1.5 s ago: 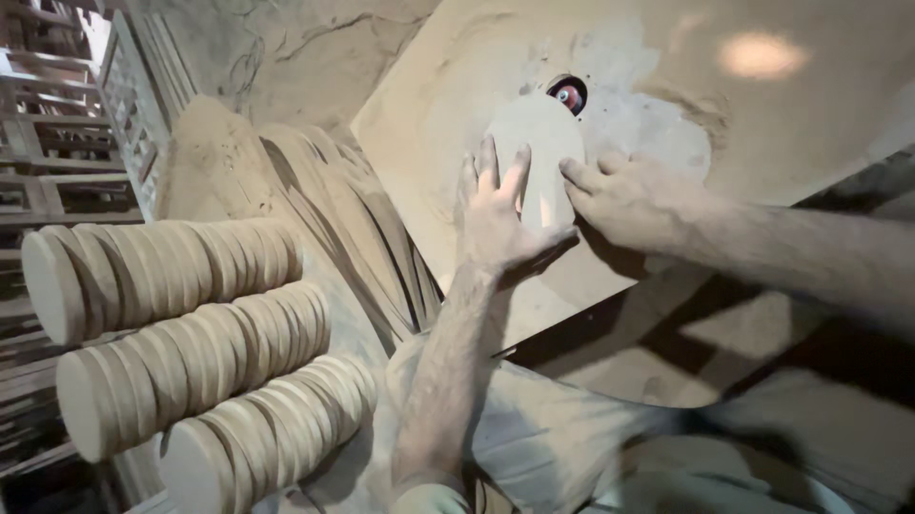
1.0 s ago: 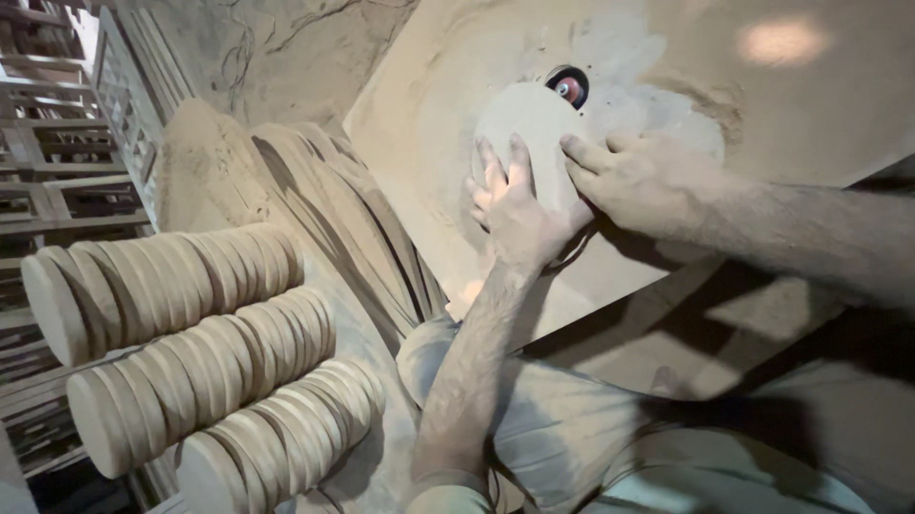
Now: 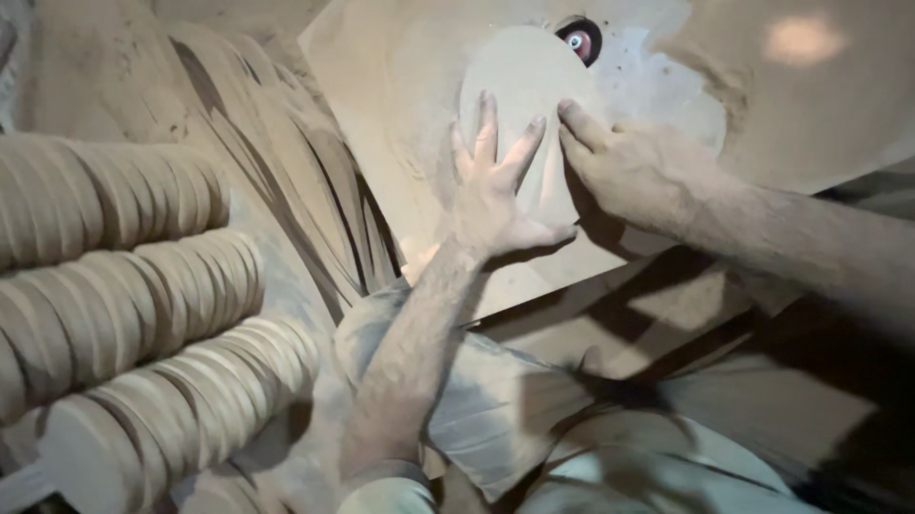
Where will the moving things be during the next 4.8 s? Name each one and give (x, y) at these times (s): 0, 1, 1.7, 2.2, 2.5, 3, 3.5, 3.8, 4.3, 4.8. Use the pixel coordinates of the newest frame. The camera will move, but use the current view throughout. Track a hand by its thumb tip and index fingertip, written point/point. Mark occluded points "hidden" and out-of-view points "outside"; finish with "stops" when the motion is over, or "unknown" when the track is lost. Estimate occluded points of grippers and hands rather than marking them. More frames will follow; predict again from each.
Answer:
oval wooden board: (526, 128) (511, 91) (537, 123) (520, 106) (511, 114) (512, 109) (501, 111) (511, 112) (519, 109) (519, 104)
left hand: (571, 233)/(541, 118) (557, 151)/(505, 77) (570, 162)/(537, 109) (551, 196)/(515, 99) (549, 191)/(507, 102) (547, 143)/(498, 98) (542, 138)/(491, 102) (546, 172)/(491, 106) (526, 186)/(514, 59) (540, 177)/(501, 65)
right hand: (613, 187)/(575, 132) (582, 198)/(566, 143) (608, 213)/(585, 166) (611, 203)/(582, 156) (592, 191)/(569, 124) (593, 199)/(574, 146) (578, 191)/(575, 142) (584, 196)/(582, 152) (589, 190)/(577, 138) (574, 207)/(573, 150)

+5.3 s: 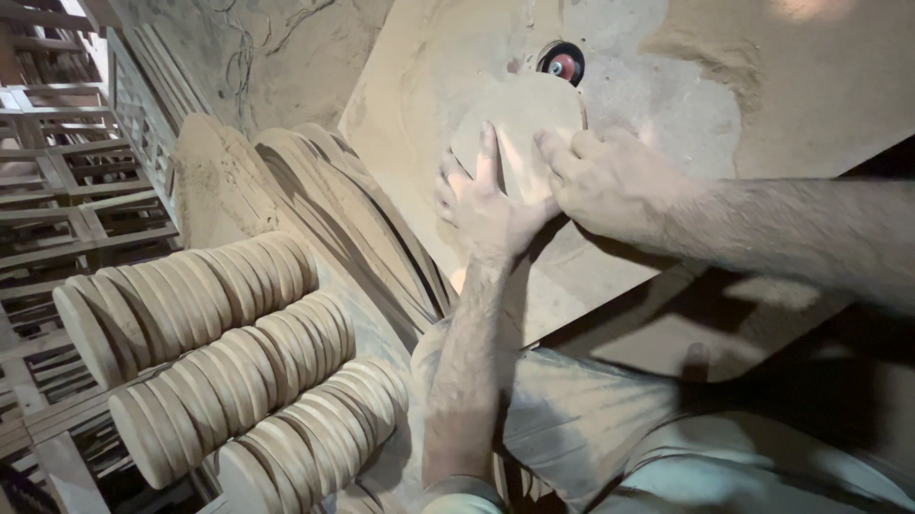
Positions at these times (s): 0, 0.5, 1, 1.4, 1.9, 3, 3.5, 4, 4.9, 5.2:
oval wooden board: (515, 146) (512, 142) (511, 130) (532, 144) (515, 135) (528, 167) (522, 155) (537, 137) (515, 129) (505, 142)
left hand: (563, 188)/(486, 125) (543, 165)/(481, 126) (541, 152)/(479, 118) (541, 158)/(499, 128) (540, 176)/(490, 129) (542, 214)/(506, 171) (533, 169)/(507, 149) (552, 192)/(512, 169) (570, 201)/(518, 158) (562, 192)/(507, 156)
right hand: (587, 200)/(583, 172) (582, 196)/(559, 159) (595, 207)/(558, 158) (623, 204)/(579, 167) (567, 186)/(546, 162) unknown

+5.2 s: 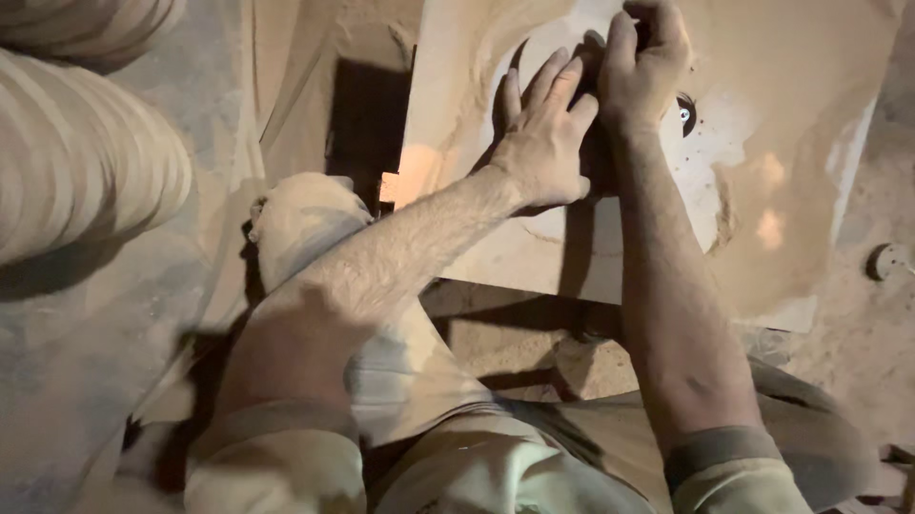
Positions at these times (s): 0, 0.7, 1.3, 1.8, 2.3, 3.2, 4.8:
oval wooden board: (586, 103) (576, 86) (589, 80) (599, 105) (608, 108) (580, 108) (593, 119)
left hand: (576, 185)/(581, 115) (582, 173)/(585, 101) (563, 105)/(592, 34) (588, 166)/(572, 94) (573, 200)/(599, 149) (561, 169)/(580, 93) (573, 237)/(590, 160)

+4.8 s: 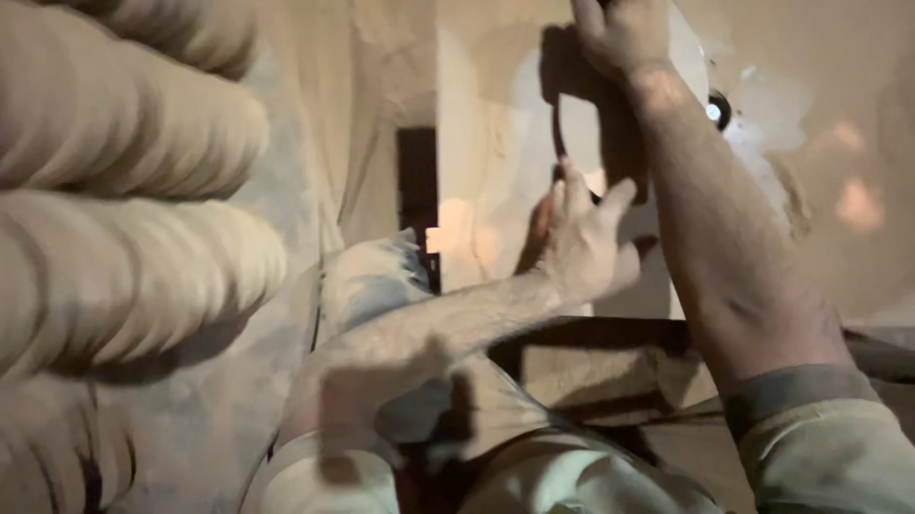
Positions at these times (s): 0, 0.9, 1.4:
oval wooden board: (626, 143) (481, 337) outside
left hand: (623, 256)/(627, 182) (423, 341)/(413, 322) outside
right hand: (590, 1)/(586, 3) (729, 149)/(724, 140) (622, 280)/(624, 252)

